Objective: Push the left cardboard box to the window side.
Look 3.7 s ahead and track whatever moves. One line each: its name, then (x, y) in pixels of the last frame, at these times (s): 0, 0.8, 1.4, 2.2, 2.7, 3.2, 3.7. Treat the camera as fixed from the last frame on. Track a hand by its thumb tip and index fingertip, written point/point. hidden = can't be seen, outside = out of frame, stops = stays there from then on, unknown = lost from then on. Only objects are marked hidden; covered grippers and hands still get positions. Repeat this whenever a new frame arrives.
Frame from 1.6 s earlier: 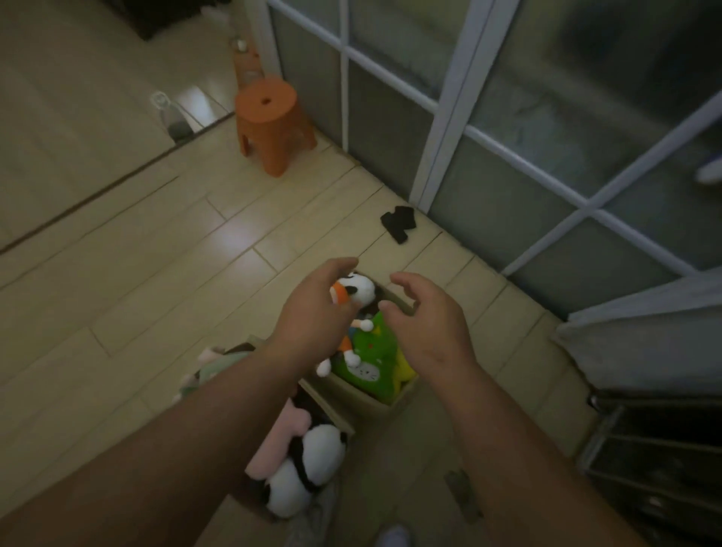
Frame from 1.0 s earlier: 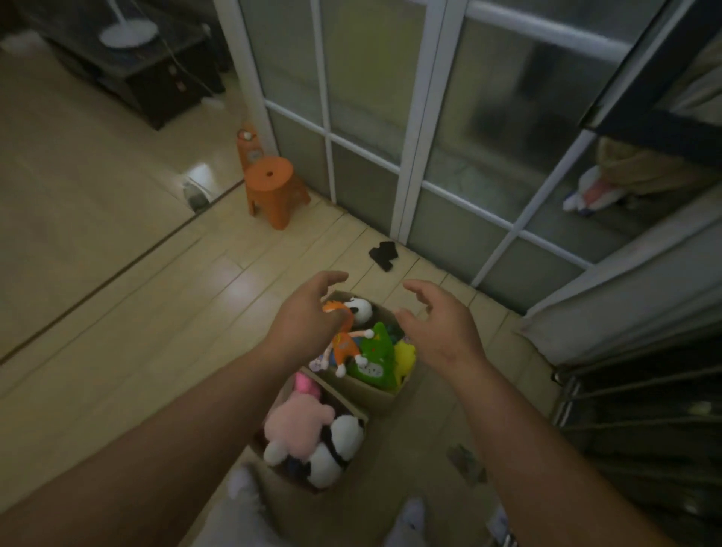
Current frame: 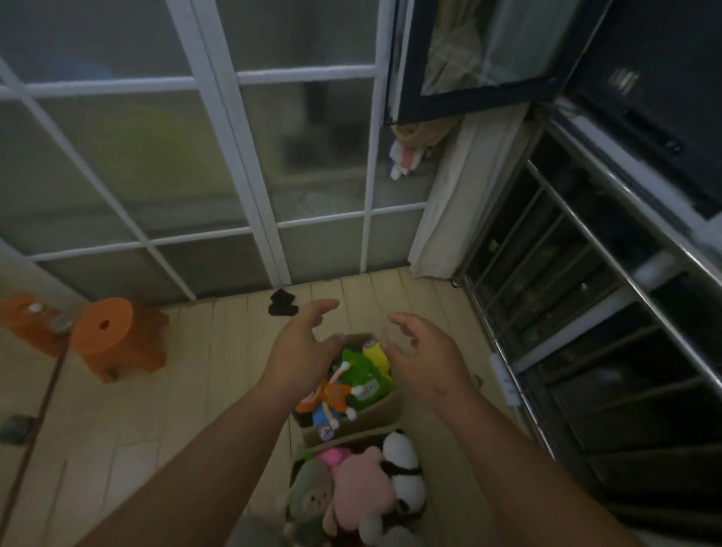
cardboard box with orange and green plush toys: (346, 395) (346, 395) (346, 395) (346, 395) (333, 390) (330, 390) (327, 390)
left hand: (341, 332)/(337, 300) (310, 327)/(328, 306) (300, 334)/(324, 318) (337, 326)/(353, 322) (342, 348)/(345, 339) (342, 353)/(353, 339) (337, 349)/(342, 344)
right hand: (384, 342)/(388, 315) (334, 362)/(361, 347) (308, 386)/(342, 382) (345, 365)/(360, 370) (355, 404)/(358, 409) stops

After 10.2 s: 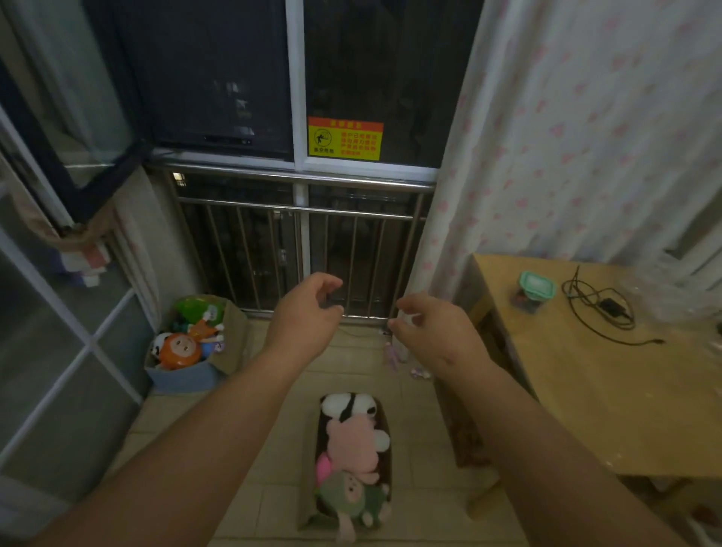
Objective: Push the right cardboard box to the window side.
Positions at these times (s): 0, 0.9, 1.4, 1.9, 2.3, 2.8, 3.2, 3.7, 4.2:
cardboard box with panda and pink plush toys: (347, 460) (347, 460) (347, 460) (347, 460) (350, 464) (348, 469) (340, 428) (313, 343) (289, 284)
left hand: (341, 304)/(342, 278) (336, 355)/(338, 338) (336, 392)/(337, 382) (332, 429)/(331, 420) (330, 437)/(330, 438) (319, 443)/(321, 446) (309, 401)/(308, 397) (268, 307)/(267, 306) (236, 245)/(234, 244)
right hand: (392, 315)/(396, 296) (393, 366)/(398, 354) (372, 399)/(378, 391) (391, 434)/(390, 429) (384, 446)/(382, 447) (379, 445)/(379, 450) (373, 406)/(373, 408) (350, 315)/(351, 320) (330, 258)/(331, 261)

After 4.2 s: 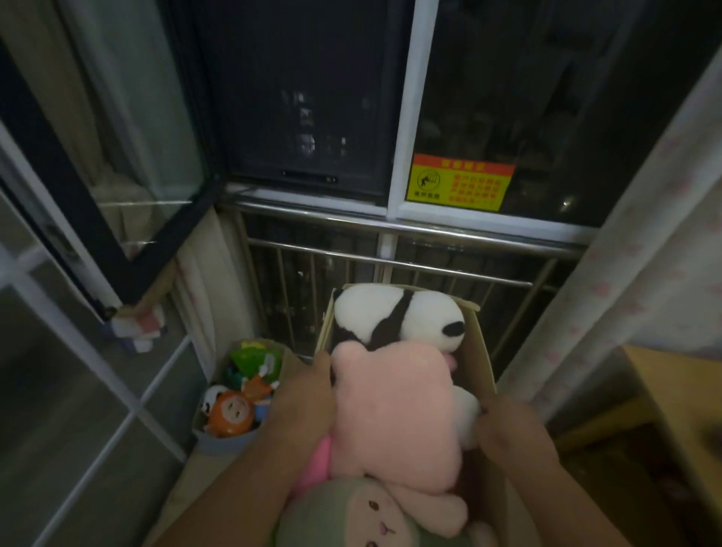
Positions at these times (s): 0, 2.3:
cardboard box with panda and pink plush toys: (397, 429) (316, 401)
left hand: (332, 380)/(328, 376) (293, 382)/(290, 377)
right hand: (481, 419)/(478, 419) (348, 387)/(349, 387)

